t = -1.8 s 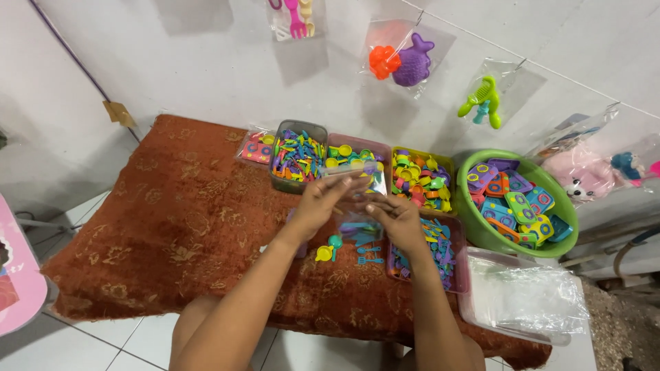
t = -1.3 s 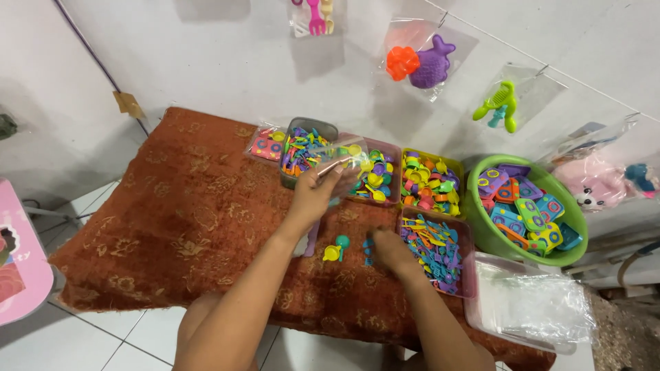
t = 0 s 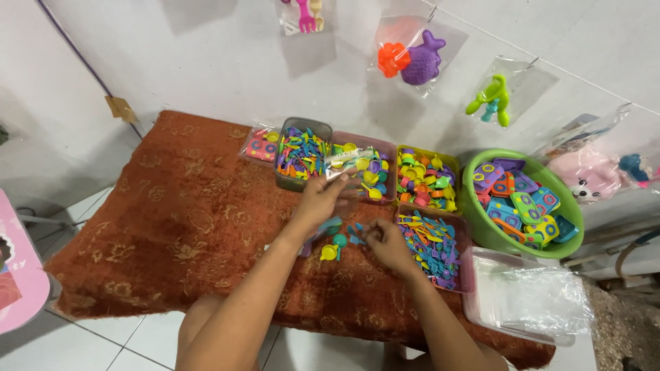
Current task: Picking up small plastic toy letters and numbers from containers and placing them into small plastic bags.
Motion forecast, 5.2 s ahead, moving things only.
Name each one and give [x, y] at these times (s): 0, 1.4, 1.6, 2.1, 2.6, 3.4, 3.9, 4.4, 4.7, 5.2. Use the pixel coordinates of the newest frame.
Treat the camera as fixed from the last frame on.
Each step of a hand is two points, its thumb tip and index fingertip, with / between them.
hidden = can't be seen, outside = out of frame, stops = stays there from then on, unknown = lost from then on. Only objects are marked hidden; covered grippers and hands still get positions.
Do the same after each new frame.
clear plastic bag with blue toy stove: [340, 191] [370, 236] [374, 236] [374, 235] [374, 235] [374, 235] [373, 235] [374, 237] [375, 237] [369, 239]
bunch of blue toy utensils: [357, 234] [413, 201] [404, 202] [399, 206] [398, 206] [397, 206] [393, 214] [390, 218] [388, 221] [381, 225]
left hand: [350, 176]/[354, 170] [385, 229]/[391, 213] [390, 235]/[405, 214] [385, 233]/[398, 206] [394, 236]/[404, 212] [391, 236]/[399, 211] [385, 237]/[385, 229] [392, 237]/[397, 222] [397, 220]/[404, 223] [383, 202]/[395, 214]
right hand: [367, 239]/[364, 230] [427, 203]/[433, 194] [419, 203]/[420, 197] [417, 204]/[416, 200] [414, 206]/[413, 203] [418, 204]/[416, 202] [409, 209]/[406, 203] [405, 215]/[402, 209] [402, 218]/[399, 204] [392, 216]/[392, 199]

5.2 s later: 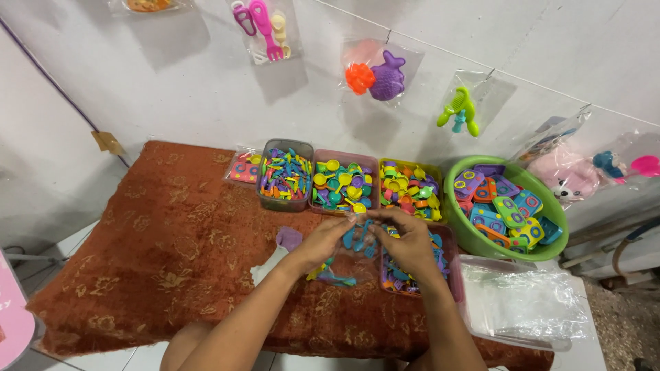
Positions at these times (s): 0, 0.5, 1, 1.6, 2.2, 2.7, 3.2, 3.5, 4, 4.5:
clear plastic bag with blue toy stove: [349, 253] [347, 249] [347, 245] [346, 246] [346, 244] [347, 246] [347, 243] [355, 235] [374, 217] [374, 217]
bunch of blue toy utensils: [360, 238] [358, 236] [357, 235] [355, 234] [356, 228] [355, 234] [356, 231] [356, 225] [378, 206] [363, 232]
left hand: [359, 215]/[373, 226] [349, 211]/[361, 214] [363, 221]/[367, 208] [363, 234]/[364, 209] [365, 239]/[366, 208] [359, 230]/[363, 213] [361, 245]/[367, 228] [359, 239]/[362, 226] [357, 256]/[365, 236] [356, 252]/[360, 244]
right hand: [370, 228]/[368, 212] [369, 221]/[366, 211] [373, 219]/[377, 218] [368, 221]/[372, 222] [371, 221]/[372, 211] [362, 233]/[360, 214] [370, 221]/[369, 211] [357, 223]/[358, 209] [389, 196]/[388, 189] [384, 210]/[378, 202]

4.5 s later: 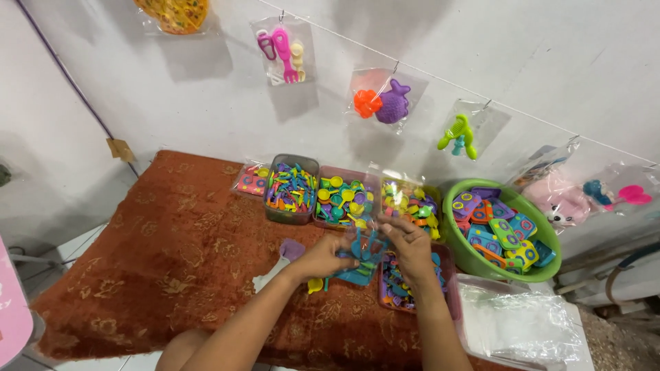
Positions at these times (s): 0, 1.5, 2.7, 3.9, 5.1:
bunch of blue toy utensils: [366, 245] [389, 233] [372, 239] stops
left hand: [358, 265]/[362, 257] [377, 251]/[384, 239] [362, 256]/[373, 243] stops
right hand: [387, 225]/[382, 217] [411, 220]/[411, 211] [395, 215]/[398, 222] [398, 217]/[399, 214] [397, 220]/[397, 220]

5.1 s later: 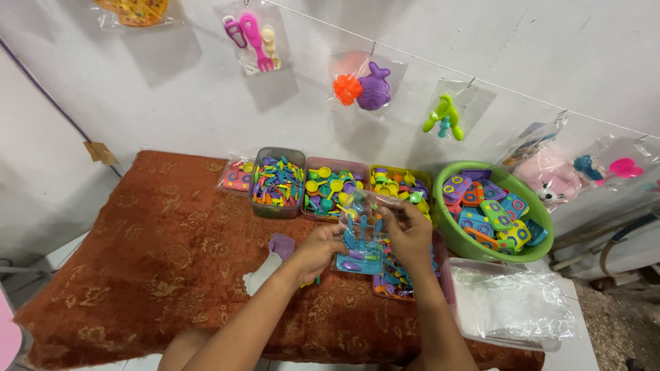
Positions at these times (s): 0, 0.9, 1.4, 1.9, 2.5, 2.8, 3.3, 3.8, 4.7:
clear plastic bag with blue toy stove: [363, 232] [364, 232] [362, 229] [359, 229] [363, 229] [365, 214] [330, 206] [295, 204] [319, 233]
bunch of blue toy utensils: [362, 233] [360, 238] [359, 245] [355, 249] [353, 252] hidden hidden hidden hidden
yellow toy pan: [307, 280] [307, 280] [307, 280] [307, 280] [307, 280] [307, 280] [307, 280] [301, 282] [358, 217]
left hand: [352, 253]/[363, 232] [350, 250]/[365, 235] [347, 213]/[357, 229] [349, 219]/[357, 222] [349, 233]/[357, 229] [351, 234]/[337, 203] [319, 210]/[329, 203] [288, 189]/[302, 186] [323, 217]/[328, 217]
right hand: [383, 210]/[383, 209] [368, 216]/[373, 205] [374, 211]/[374, 207] [373, 208]/[370, 207] [390, 206]/[387, 203] [365, 212]/[368, 212] [337, 226]/[339, 210] [305, 283]/[301, 278] [365, 218]/[362, 214]

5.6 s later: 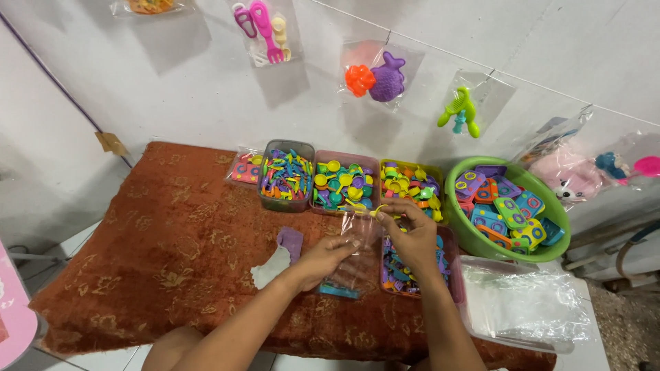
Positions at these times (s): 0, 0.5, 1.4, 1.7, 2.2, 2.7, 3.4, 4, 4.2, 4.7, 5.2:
clear plastic bag with blue toy stove: [351, 253] [351, 254] [350, 258] [350, 255] [350, 258] [343, 256] [341, 251] [336, 243] [341, 231] [313, 196] [313, 172]
yellow toy pan: [369, 212] [369, 217] [370, 229] [370, 231] [370, 236] [364, 230] [356, 240] [332, 258] [333, 237] [309, 206] [302, 207]
left hand: [365, 243]/[368, 244] [364, 244]/[366, 246] [366, 247]/[369, 246] [363, 244]/[367, 239] [367, 249]/[369, 231] [361, 231]/[361, 220] [358, 222]/[361, 216] [351, 215]/[351, 210] [355, 250]/[351, 212] [321, 222]/[316, 206] [319, 217]/[314, 200]
right hand: [381, 213]/[380, 209] [372, 224]/[378, 219] [373, 224]/[376, 219] [373, 221]/[372, 219] [374, 217]/[370, 207] [373, 216]/[374, 201] [366, 219]/[369, 206] [345, 241]/[344, 236] [355, 228]/[359, 226] [366, 220]/[366, 218] [329, 275]/[316, 256]

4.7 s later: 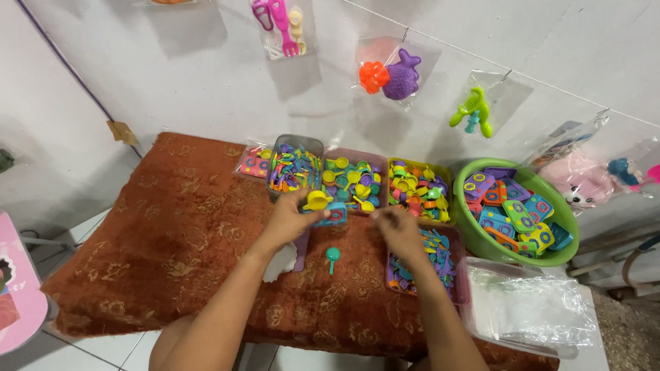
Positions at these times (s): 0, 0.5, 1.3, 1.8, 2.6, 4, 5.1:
clear plastic bag with blue toy stove: [322, 191] [322, 167] [355, 203] [381, 238] [381, 238] [380, 246] [352, 205]
yellow toy pan: [318, 200] [313, 201] [337, 224] [354, 256] [356, 257] [357, 255] [342, 227]
teal toy pan: [333, 256] [326, 253] [403, 207] [454, 187] [423, 197] [404, 212] hidden
left hand: [329, 217]/[324, 201] [326, 212]/[322, 195] [349, 241]/[346, 230] [360, 273]/[359, 263] [363, 275]/[363, 263] [368, 267]/[369, 259] [356, 238]/[355, 220]
right hand: [373, 217]/[373, 215] [333, 271]/[321, 251] [409, 201]/[418, 194] [464, 187]/[465, 182] [434, 194]/[420, 187] [410, 200]/[406, 194] [348, 243]/[348, 225]

